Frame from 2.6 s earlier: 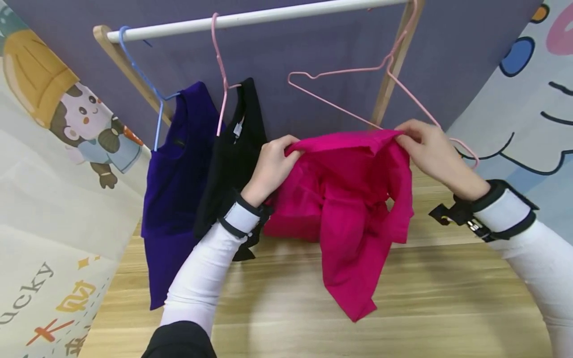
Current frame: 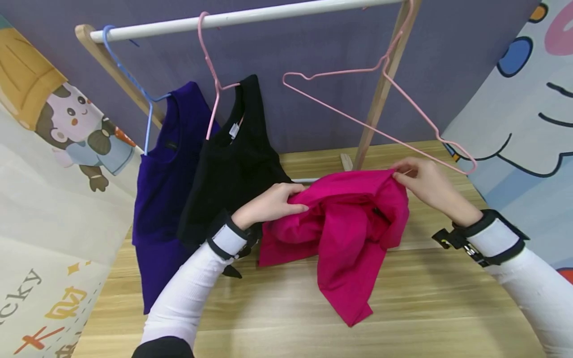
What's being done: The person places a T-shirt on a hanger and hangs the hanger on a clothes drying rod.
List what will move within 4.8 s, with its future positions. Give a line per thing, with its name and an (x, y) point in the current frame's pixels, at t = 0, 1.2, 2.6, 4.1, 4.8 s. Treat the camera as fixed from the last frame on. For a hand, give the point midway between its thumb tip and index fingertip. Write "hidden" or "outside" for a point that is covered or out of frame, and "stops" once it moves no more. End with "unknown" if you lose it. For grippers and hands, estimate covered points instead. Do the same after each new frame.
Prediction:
pink wire hanger: (378, 95) (374, 94) (430, 160) (408, 159) (415, 160)
left hand: (311, 206) (306, 197) (285, 173) (297, 179) (297, 176)
right hand: (397, 170) (405, 108) (477, 157) (486, 147) (480, 144)

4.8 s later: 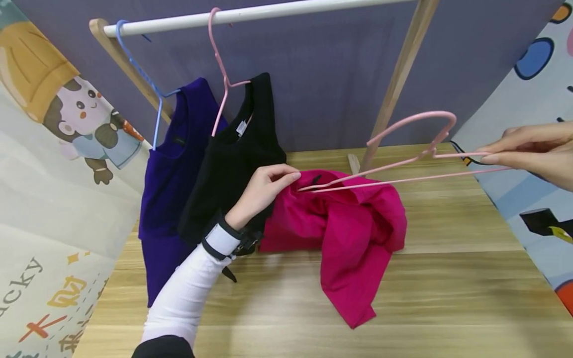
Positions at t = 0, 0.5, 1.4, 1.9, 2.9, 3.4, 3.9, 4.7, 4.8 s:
pink wire hanger: (425, 162) (414, 162) (358, 185) (338, 188) (319, 180) (314, 176) (308, 171) (308, 176) (309, 176)
left hand: (303, 176) (307, 180) (321, 184) (328, 183) (310, 175) (302, 171) (290, 166) (291, 170) (291, 173)
right hand: (494, 147) (481, 144) (398, 180) (374, 187) (382, 196) (382, 187) (357, 187) (383, 191) (390, 191)

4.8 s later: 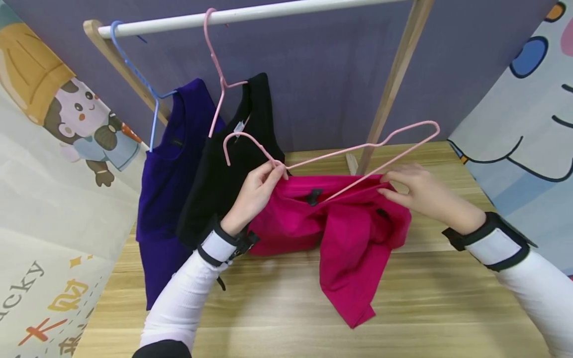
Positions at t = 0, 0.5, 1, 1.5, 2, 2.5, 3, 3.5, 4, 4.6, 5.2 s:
magenta T-shirt: (340, 225) (347, 223) (355, 225) (357, 222) (357, 228) (357, 230) (356, 234) (359, 239) (373, 245) (400, 217) (397, 158)
pink wire hanger: (304, 175) (304, 187) (304, 196) (306, 197) (316, 200) (325, 194) (342, 192) (348, 199) (359, 199) (415, 137) (440, 39)
left hand: (287, 172) (289, 190) (290, 206) (299, 203) (313, 206) (314, 205) (302, 212) (298, 211) (290, 200) (268, 188) (273, 204)
right hand: (385, 189) (421, 181) (440, 171) (406, 170) (361, 194) (371, 192) (398, 195) (417, 229) (439, 240) (492, 207) (488, 137)

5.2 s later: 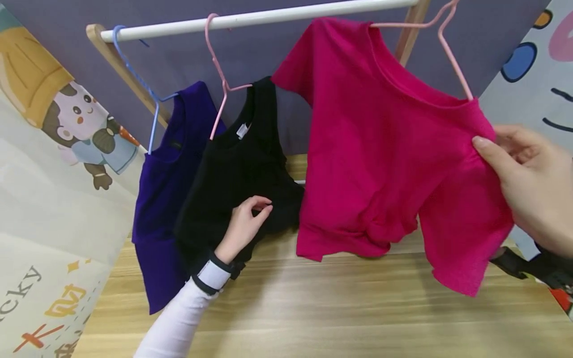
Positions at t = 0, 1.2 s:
magenta T-shirt: (394, 159) (352, 168)
pink wire hanger: (434, 45) (376, 78)
left hand: (273, 206) (293, 222)
right hand: (482, 138) (403, 143)

